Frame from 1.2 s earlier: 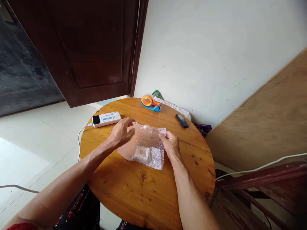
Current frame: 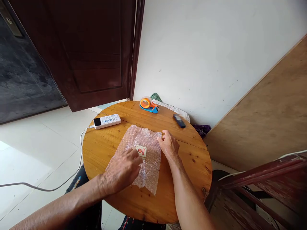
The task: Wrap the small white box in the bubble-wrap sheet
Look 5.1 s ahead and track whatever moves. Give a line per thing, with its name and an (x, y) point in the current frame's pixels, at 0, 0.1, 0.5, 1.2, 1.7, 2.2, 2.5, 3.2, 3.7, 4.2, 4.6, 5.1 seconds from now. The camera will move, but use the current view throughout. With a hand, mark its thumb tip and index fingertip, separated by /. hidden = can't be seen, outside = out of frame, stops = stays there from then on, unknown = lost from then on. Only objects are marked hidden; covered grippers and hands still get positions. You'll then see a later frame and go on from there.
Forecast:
pink bubble-wrap sheet: (141, 157) (137, 155) (135, 157) (137, 155) (137, 152) (141, 158) (138, 155) (134, 156) (135, 159) stops
small white box with red logo: (141, 151) (141, 151) (141, 151) (175, 150) (176, 150) (176, 150) (176, 150) (156, 147) (141, 150) stops
left hand: (138, 167)/(140, 168) (140, 173)/(144, 175) (143, 184)/(148, 178) (142, 184)/(148, 178) (140, 173)/(147, 170) (136, 169)/(135, 151) (143, 178)/(146, 161) (157, 202)/(156, 173) (131, 184)/(135, 174) unknown
right hand: (159, 137)/(162, 131) (159, 137)/(162, 131) (153, 138)/(150, 136) (180, 154)/(177, 144) (150, 156)/(141, 148) (157, 166)/(151, 148) (158, 168)/(151, 151) (156, 154)/(158, 144) (143, 156)/(142, 147) (141, 159)/(141, 148) stops

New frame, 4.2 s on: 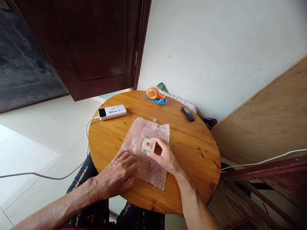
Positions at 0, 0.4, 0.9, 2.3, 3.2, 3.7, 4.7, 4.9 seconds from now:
pink bubble-wrap sheet: (143, 154) (143, 154) (143, 153) (152, 139) (146, 134) (149, 132) (157, 139) (158, 139)
right hand: (149, 152)/(149, 142) (150, 152)/(148, 142) (150, 153)/(148, 141) (160, 144)/(160, 141) (148, 148)/(143, 143) (149, 147)/(143, 138) (163, 148)/(172, 139) (163, 147)/(171, 137)

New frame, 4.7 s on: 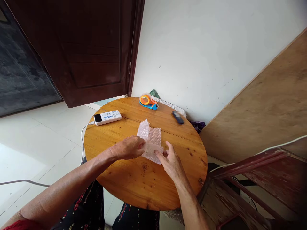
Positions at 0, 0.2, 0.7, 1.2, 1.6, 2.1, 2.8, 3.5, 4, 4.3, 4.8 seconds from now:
pink bubble-wrap sheet: (150, 141) (151, 141) (149, 138) (150, 140) (146, 136) (145, 139) (146, 140) (147, 139) (147, 138) (148, 136) (147, 152)
left hand: (140, 149)/(140, 152) (144, 148)/(144, 146) (145, 149)/(144, 149) (145, 149)/(145, 148) (147, 150)/(147, 148) (146, 151)/(146, 134) (143, 150)/(147, 137) (143, 151)/(150, 147) (142, 151)/(150, 146) (142, 150)/(147, 141) (142, 150)/(146, 144)
right hand: (156, 149)/(164, 140) (156, 148)/(163, 138) (152, 144)/(156, 136) (153, 145)/(156, 136) (148, 138)/(152, 132) (149, 143)/(149, 133) (154, 141)/(151, 131) (148, 132)/(151, 131) (147, 128)/(149, 130) (149, 129)/(150, 130) (149, 154)/(147, 153)

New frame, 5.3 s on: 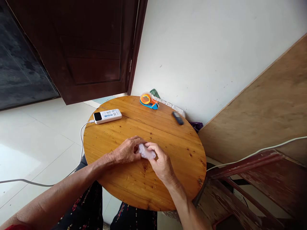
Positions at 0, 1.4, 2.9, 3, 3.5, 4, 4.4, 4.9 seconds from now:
pink bubble-wrap sheet: (147, 152) (145, 144) stops
left hand: (142, 153)/(146, 146) (147, 146)/(143, 128) (143, 139)/(144, 128) (142, 139)/(145, 129) (143, 139)/(145, 140) (142, 140)/(145, 140) (141, 140)/(145, 139) (142, 140)/(144, 133)
right hand: (149, 153)/(146, 150) (148, 141)/(151, 129) (148, 139)/(144, 140) (148, 141)/(144, 140) (150, 141)/(146, 141) (148, 146)/(148, 131) (148, 146)/(147, 134) (148, 145)/(145, 140)

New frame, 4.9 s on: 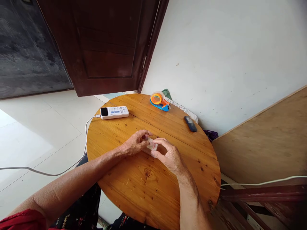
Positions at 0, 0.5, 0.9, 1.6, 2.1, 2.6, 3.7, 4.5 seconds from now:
small white box with red logo: hidden hidden hidden (151, 146) (152, 147) (152, 146) (155, 152) (152, 159)
left hand: (148, 143)/(151, 136) (149, 142)/(153, 133) (148, 143)/(153, 134) (145, 141)/(147, 130) (148, 145)/(151, 131) (149, 145)/(150, 131) (149, 156)/(155, 132) (155, 138)/(150, 145)
right hand: (154, 150)/(151, 144) (154, 150)/(150, 143) (153, 150)/(151, 144) (157, 149)/(154, 145) (159, 148)/(158, 146) (161, 143)/(159, 147) (172, 138)/(168, 140) (163, 143)/(160, 148)

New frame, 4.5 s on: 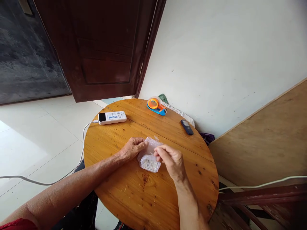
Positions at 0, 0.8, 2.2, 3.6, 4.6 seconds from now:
pink bubble-wrap sheet: (150, 155) (150, 154) (149, 149) (146, 164) (145, 162)
small white box with red logo: (150, 164) (148, 166) (148, 158) (149, 157) (187, 166)
left hand: (151, 143)/(147, 150) (145, 134)/(141, 139) (133, 134)/(130, 134) (141, 181)/(148, 149) (137, 190)/(148, 163)
right hand: (159, 147)/(157, 152) (165, 141)/(163, 148) (166, 145)/(167, 148) (153, 162)/(151, 149) (154, 149)/(150, 142)

